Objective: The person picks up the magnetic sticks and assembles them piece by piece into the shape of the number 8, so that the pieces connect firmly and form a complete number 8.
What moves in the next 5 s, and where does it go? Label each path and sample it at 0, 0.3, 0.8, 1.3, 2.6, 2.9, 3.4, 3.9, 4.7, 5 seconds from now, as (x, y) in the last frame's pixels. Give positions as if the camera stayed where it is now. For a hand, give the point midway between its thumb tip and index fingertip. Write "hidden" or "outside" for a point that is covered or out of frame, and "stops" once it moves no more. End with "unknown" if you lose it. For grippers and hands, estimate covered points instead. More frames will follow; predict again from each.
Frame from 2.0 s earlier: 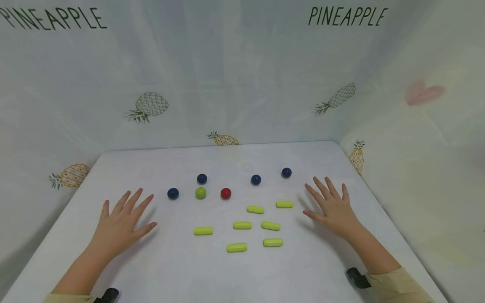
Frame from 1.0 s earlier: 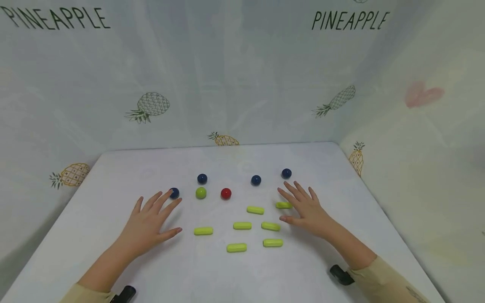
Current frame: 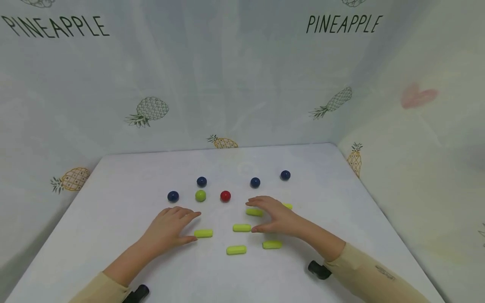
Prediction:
lime green magnetic stick: (203, 233) (203, 233) (203, 233) (203, 232) (206, 215) stops
red magnetic ball: (225, 196) (225, 196) (225, 196) (225, 196) (225, 196) (225, 196) (225, 195) (226, 199) (224, 208) (222, 211)
left hand: (196, 230) (199, 234) (201, 239) (200, 239) (204, 222) stops
right hand: (250, 221) (243, 224) (235, 229) (229, 229) (226, 201) (224, 200) (223, 199) (223, 203) (222, 213) (220, 217)

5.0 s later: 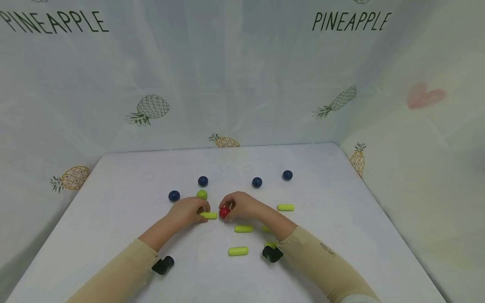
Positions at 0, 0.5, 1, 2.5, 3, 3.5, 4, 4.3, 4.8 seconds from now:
dark blue magnetic ball: (174, 196) (174, 196) (174, 196) (174, 196) (174, 196) (174, 197) (178, 200) (182, 203) (188, 210)
left hand: (207, 221) (206, 221) (207, 221) (175, 203) (174, 201) (173, 203) (177, 205) (181, 209) (188, 215)

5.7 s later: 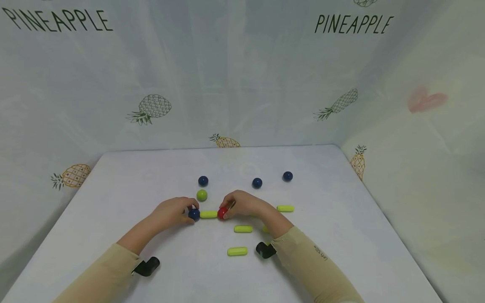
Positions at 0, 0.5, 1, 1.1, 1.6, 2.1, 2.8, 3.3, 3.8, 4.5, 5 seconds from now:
lime green magnetic stick: (237, 252) (237, 252) (237, 252) (237, 252) (237, 252) (237, 252) (237, 252) (237, 252) (236, 251) (223, 248) (212, 244)
right hand: (222, 217) (222, 217) (222, 217) (221, 216) (221, 217) (224, 232) (228, 250) (231, 259) (233, 259) (220, 254) (209, 248)

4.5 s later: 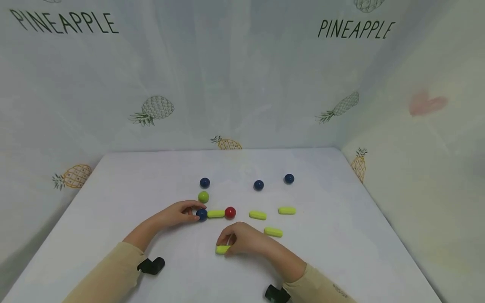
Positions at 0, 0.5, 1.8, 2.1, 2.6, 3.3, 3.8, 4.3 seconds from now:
lime green magnetic stick: (224, 250) (214, 245) (203, 234) (201, 234) stops
right hand: (221, 256) (211, 250) (200, 234) (199, 233) (198, 231) (206, 222) (211, 211) (214, 200)

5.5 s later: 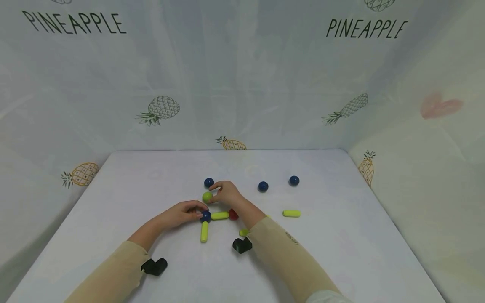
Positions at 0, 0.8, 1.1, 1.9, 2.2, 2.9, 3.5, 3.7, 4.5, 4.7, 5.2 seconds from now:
lime green magnetic stick: (220, 215) (221, 216) (221, 215) hidden hidden (224, 201) stops
red magnetic ball: (233, 215) (234, 215) (235, 214) hidden hidden (237, 199) stops
dark blue magnetic ball: (206, 216) (206, 216) (207, 215) (211, 203) stops
lime green magnetic stick: (205, 231) (204, 231) (204, 230) (209, 217) stops
lime green magnetic ball: (208, 197) (210, 197) (217, 195) (221, 198) (222, 203) (219, 218) (215, 227) (213, 230) stops
left hand: (204, 216) (204, 216) (206, 214) (209, 202) stops
right hand: (207, 198) (209, 199) (216, 197) (222, 200) (222, 206) (218, 221) (213, 232) (212, 234) stops

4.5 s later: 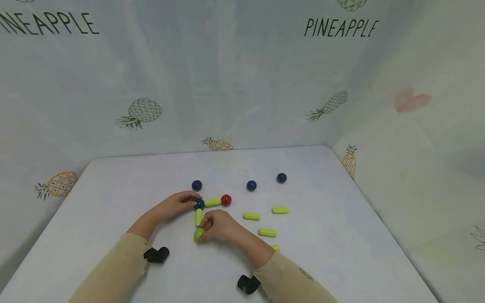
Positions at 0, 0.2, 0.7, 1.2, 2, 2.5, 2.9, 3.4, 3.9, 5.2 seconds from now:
lime green magnetic stick: (238, 233) (238, 233) (238, 233) (238, 233) (238, 233) (237, 233) (237, 233) (236, 233) (229, 232) (213, 231)
right hand: (199, 239) (198, 238) (199, 236) (202, 237) (224, 230) (232, 234) (235, 237) (233, 239) (225, 237) (210, 234)

